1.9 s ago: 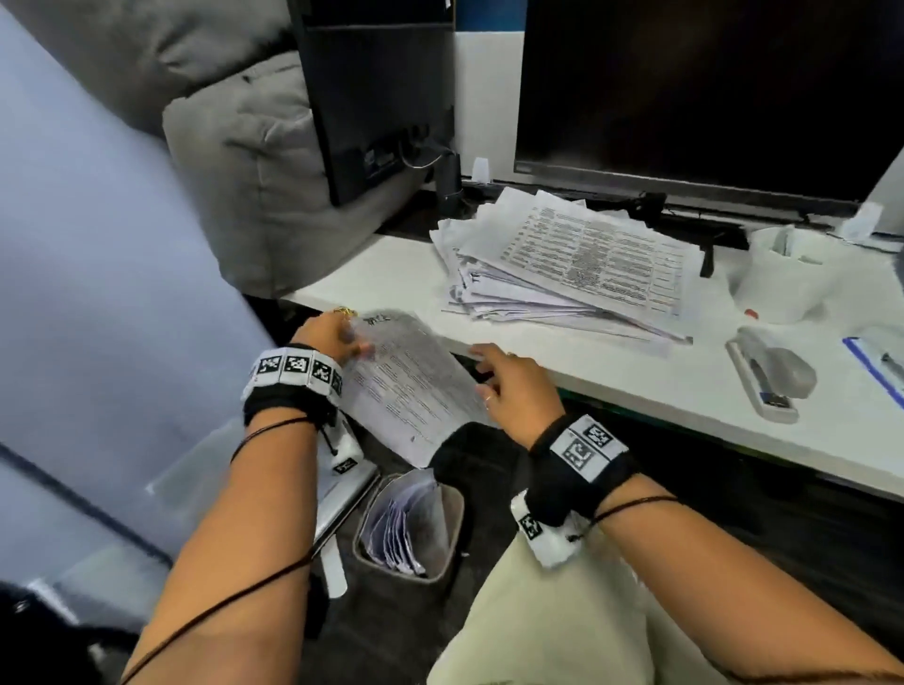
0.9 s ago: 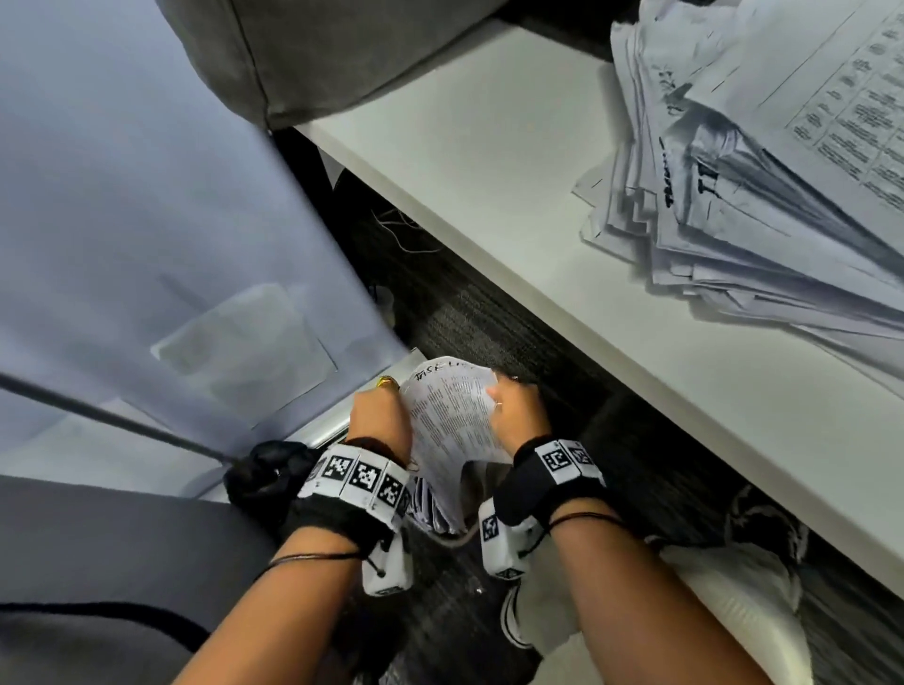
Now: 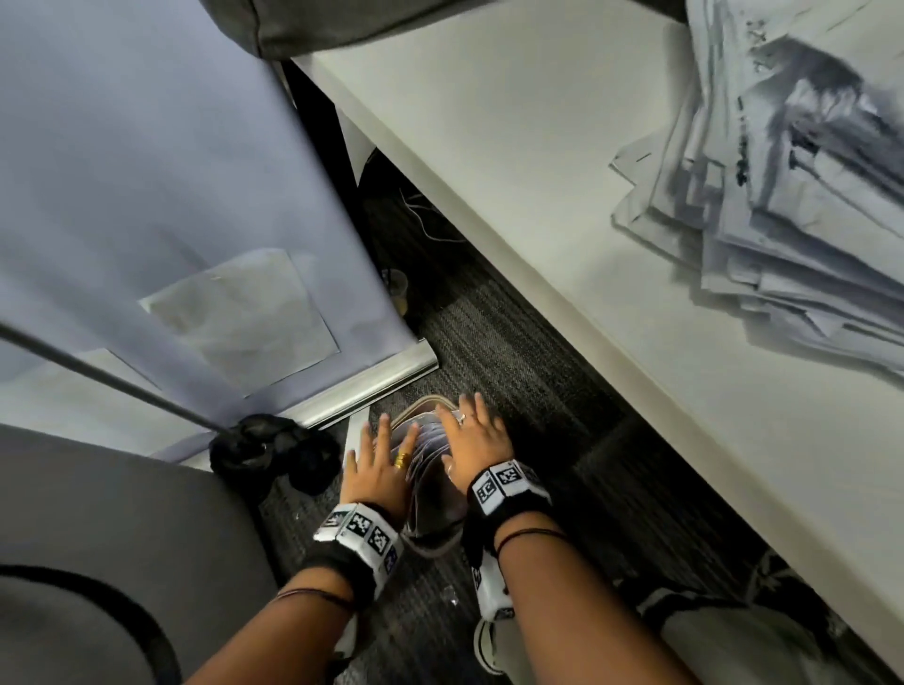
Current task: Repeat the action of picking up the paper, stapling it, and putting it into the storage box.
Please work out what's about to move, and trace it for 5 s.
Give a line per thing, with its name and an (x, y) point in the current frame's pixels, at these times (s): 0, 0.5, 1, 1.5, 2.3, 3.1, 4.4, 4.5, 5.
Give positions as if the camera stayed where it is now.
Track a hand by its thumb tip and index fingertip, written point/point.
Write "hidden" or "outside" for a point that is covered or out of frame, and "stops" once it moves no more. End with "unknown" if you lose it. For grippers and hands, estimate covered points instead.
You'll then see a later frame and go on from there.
printed paper sheets: (862, 49) (862, 49) outside outside (859, 316) (726, 443) (736, 493) (718, 498) (785, 518)
left hand: (412, 465)/(407, 414) (505, 171)/(526, 96) outside/(894, 153) outside/(889, 86) unknown
right hand: (449, 451)/(441, 401) (476, 372)/(497, 375) outside outside unknown

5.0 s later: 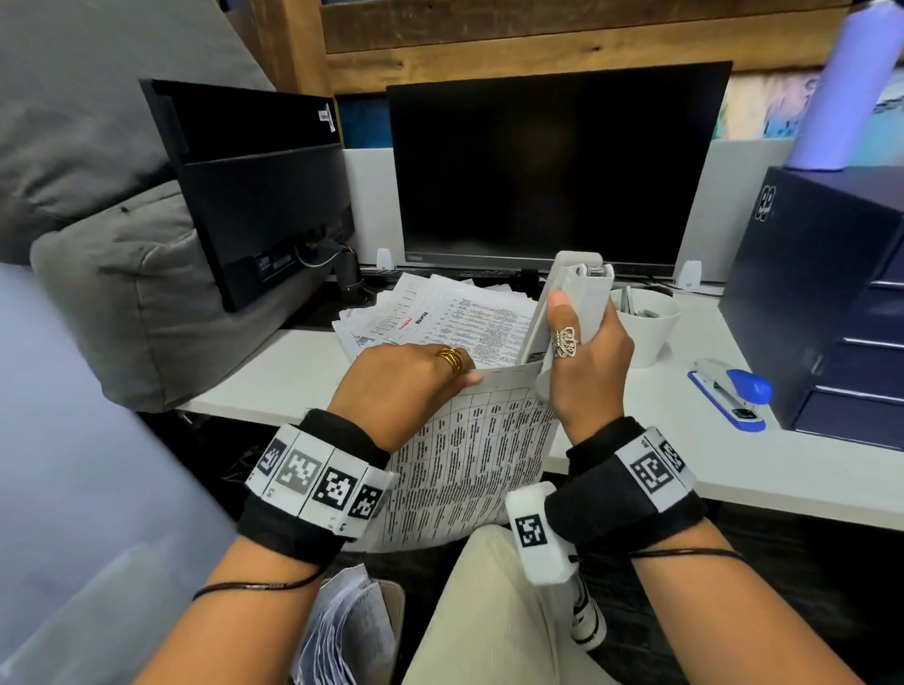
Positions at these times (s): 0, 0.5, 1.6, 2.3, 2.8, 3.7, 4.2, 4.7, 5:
printed paper sheets: (459, 459) (454, 462) (478, 470) (484, 470) (487, 474) (484, 467) (471, 472) (497, 455) (494, 463)
gray stapler: (569, 311) (549, 318) (572, 318) (619, 390) (553, 333) (590, 336) (612, 412) (627, 404) (627, 404)
left hand: (484, 372)/(448, 387) (481, 371)/(452, 374) (531, 385)/(492, 393) (513, 390)/(493, 387) (520, 393)/(488, 396) (514, 395)/(498, 383) (501, 402)/(500, 390) (494, 396)/(480, 397) (491, 399)/(476, 400)
right hand: (560, 295)/(555, 282) (533, 299)/(522, 307) (563, 290)/(545, 300) (615, 367)/(611, 361) (550, 311)/(539, 312) (580, 312)/(598, 318) (578, 361)/(601, 351) (536, 402)/(540, 408) (532, 402)/(530, 405)

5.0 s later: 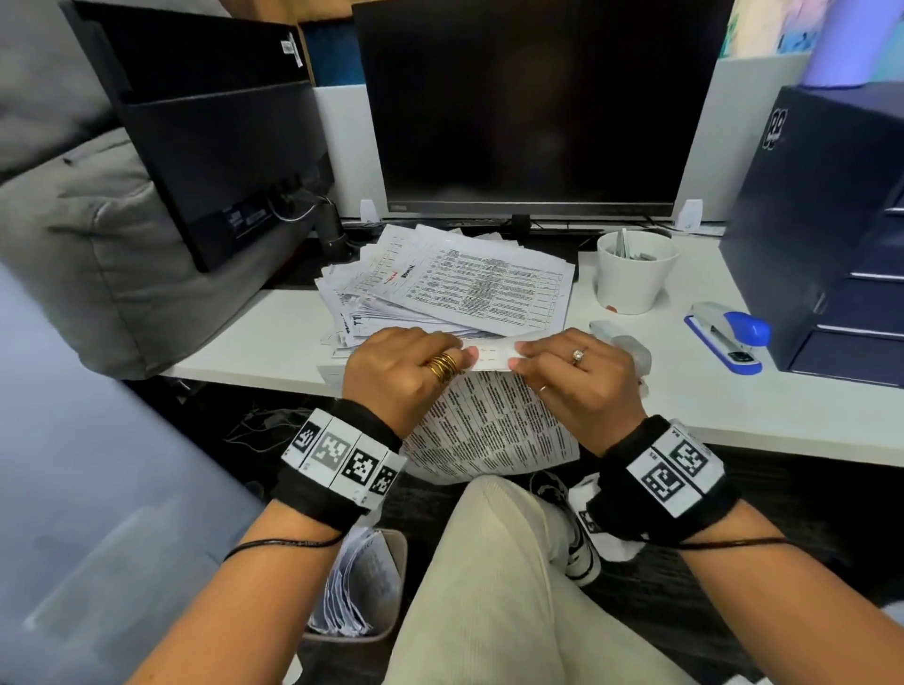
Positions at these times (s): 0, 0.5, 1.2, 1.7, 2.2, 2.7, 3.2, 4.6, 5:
printed paper sheets: (480, 417) (333, 502) (338, 519) (337, 540) hidden hidden hidden hidden hidden
printed paper sheets with black heading: (480, 282) (480, 282) (480, 282) (480, 282) (480, 282) (480, 282) (484, 327) (481, 432) (472, 442)
gray stapler: (623, 350) (623, 350) (623, 350) (623, 350) (623, 350) (623, 350) (623, 350) (612, 350) (592, 292)
left hand: (476, 352)/(460, 353) (301, 449)/(286, 446) (299, 502)/(301, 500) (334, 557)/(308, 530) (288, 375)/(284, 360) (440, 354)/(425, 326) (440, 318)/(424, 329) (461, 343)/(449, 340) (456, 344)/(438, 348)
right hand: (518, 353)/(516, 356) (364, 434)/(350, 425) (358, 471)/(345, 479) (354, 537)/(333, 507) (321, 403)/(314, 398) (500, 351)/(509, 319) (519, 384)/(488, 361) (594, 336)/(620, 329) (576, 280)/(599, 279)

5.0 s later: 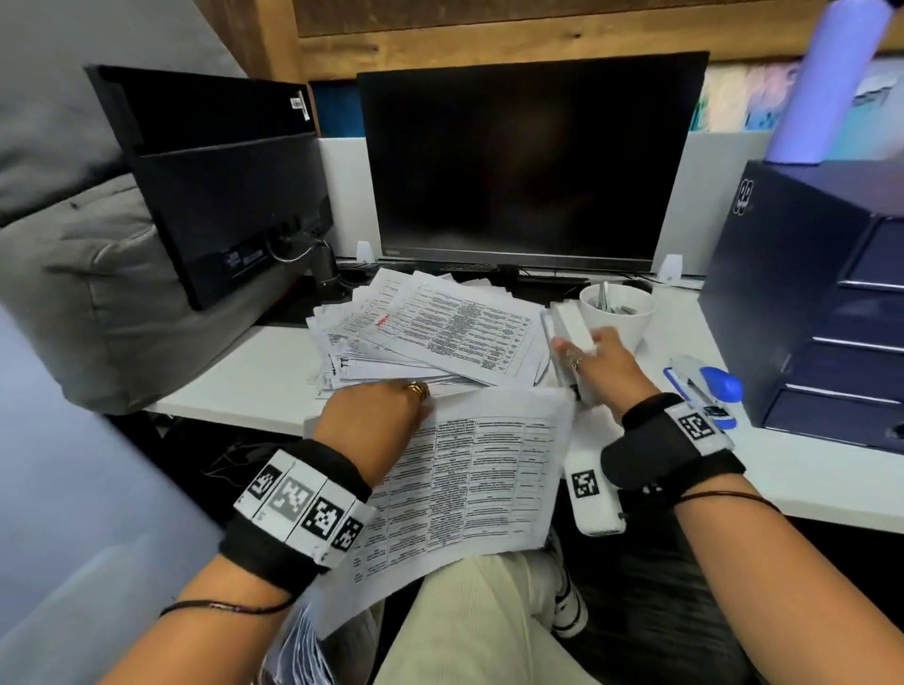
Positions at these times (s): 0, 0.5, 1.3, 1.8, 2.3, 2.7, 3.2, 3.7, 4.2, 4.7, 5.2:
printed paper sheets with black heading: (455, 487) (472, 512) (478, 536) (471, 549) (475, 549) (468, 538) (481, 452) (387, 420) (289, 537) (316, 573) (315, 590)
gray stapler: (571, 346) (548, 366) (542, 381) (542, 391) (586, 395) (585, 403) (593, 410) stops
left hand: (436, 395)/(419, 397) (486, 417)/(460, 416) (514, 436)/(485, 435) (516, 453)/(486, 450) (488, 441)/(471, 438) (469, 431)/(455, 426) (457, 414)/(463, 414) (329, 411)/(294, 392) (248, 516)/(227, 527) (276, 587)/(273, 580) (276, 551)/(261, 527)
right hand: (555, 334)/(579, 333) (529, 354)/(531, 335) (528, 356)/(515, 356) (526, 362)/(516, 368) (571, 378)/(581, 378) (569, 382)/(596, 382) (510, 425)/(499, 426) (455, 388)/(449, 385) (342, 509)/(339, 510) (353, 561)/(345, 543) (299, 519)/(299, 505)

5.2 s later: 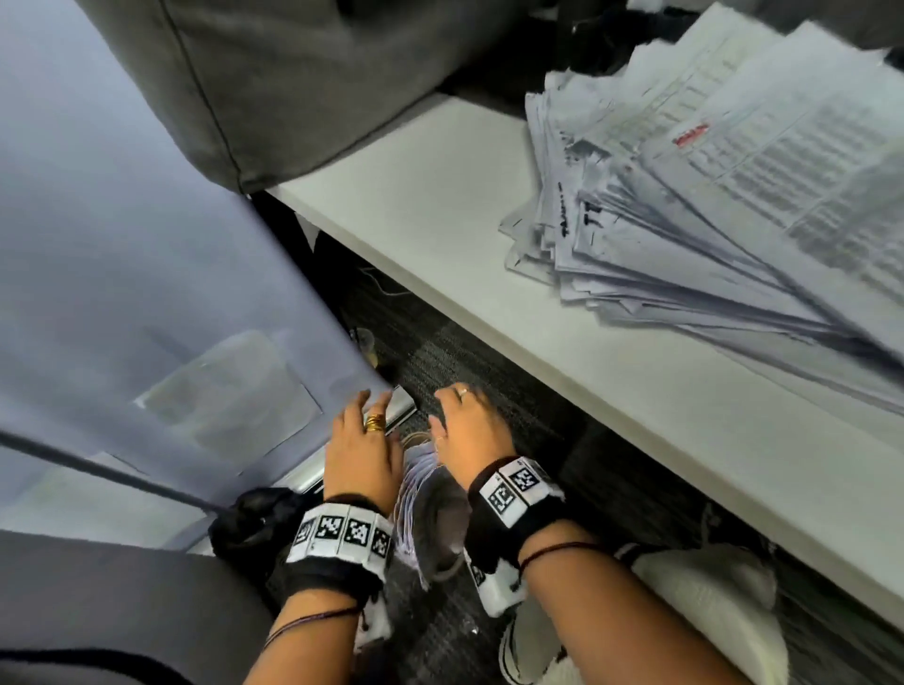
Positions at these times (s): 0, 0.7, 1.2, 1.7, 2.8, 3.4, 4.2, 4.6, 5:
printed paper sheets with red heading: (805, 191) (805, 191) (737, 259) (666, 304) (698, 456) (679, 478) (678, 519) (685, 530) (687, 522)
left hand: (395, 434)/(385, 394) (767, 434)/(776, 361) (763, 314)/(686, 351) (612, 372)/(569, 356) outside unknown
right hand: (431, 411)/(436, 387) outside outside/(900, 463) outside outside unknown

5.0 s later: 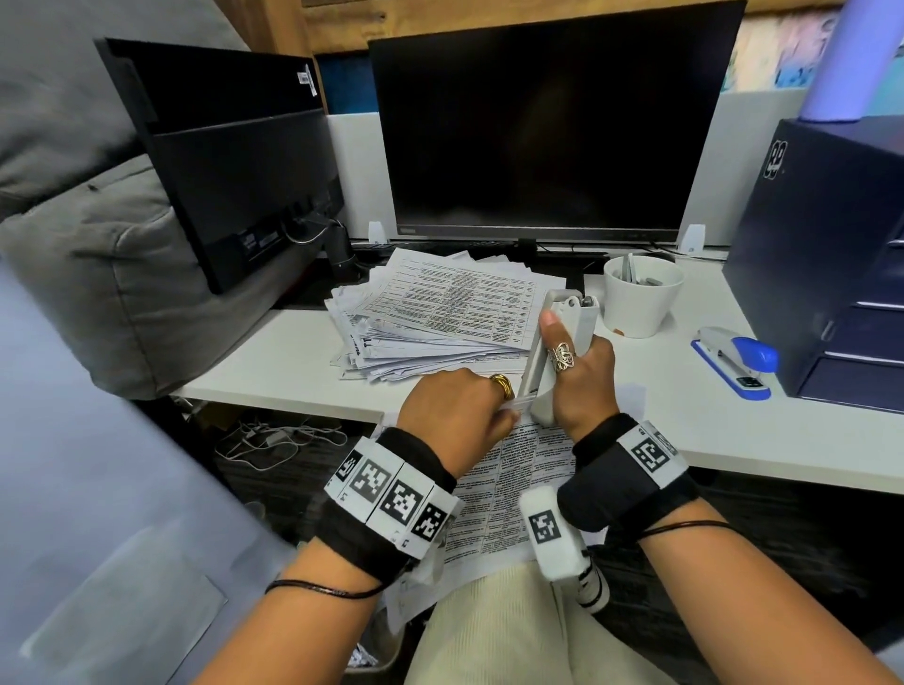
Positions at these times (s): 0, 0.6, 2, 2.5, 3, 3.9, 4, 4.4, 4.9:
printed paper sheets with red heading: (501, 487) (496, 482) (513, 432) (424, 412) (316, 500) (336, 573) (344, 587) (340, 564) hidden
gray stapler: (557, 350) (591, 324) (630, 386) stops
left hand: (523, 397)/(490, 405) (503, 391)/(482, 388) (487, 390)/(485, 377) (368, 373)/(335, 374) (279, 453)/(265, 443) (347, 598)/(320, 591) (362, 624)/(346, 638) (341, 591)/(328, 576) (345, 428)/(341, 409)
right hand: (543, 310)/(530, 320) (559, 293)/(582, 305) (547, 386)/(533, 391) (493, 382)/(488, 378) (369, 468)/(363, 467) (366, 556)/(324, 535) (379, 571)/(351, 554) (355, 541)/(348, 529) (388, 412)/(387, 418)

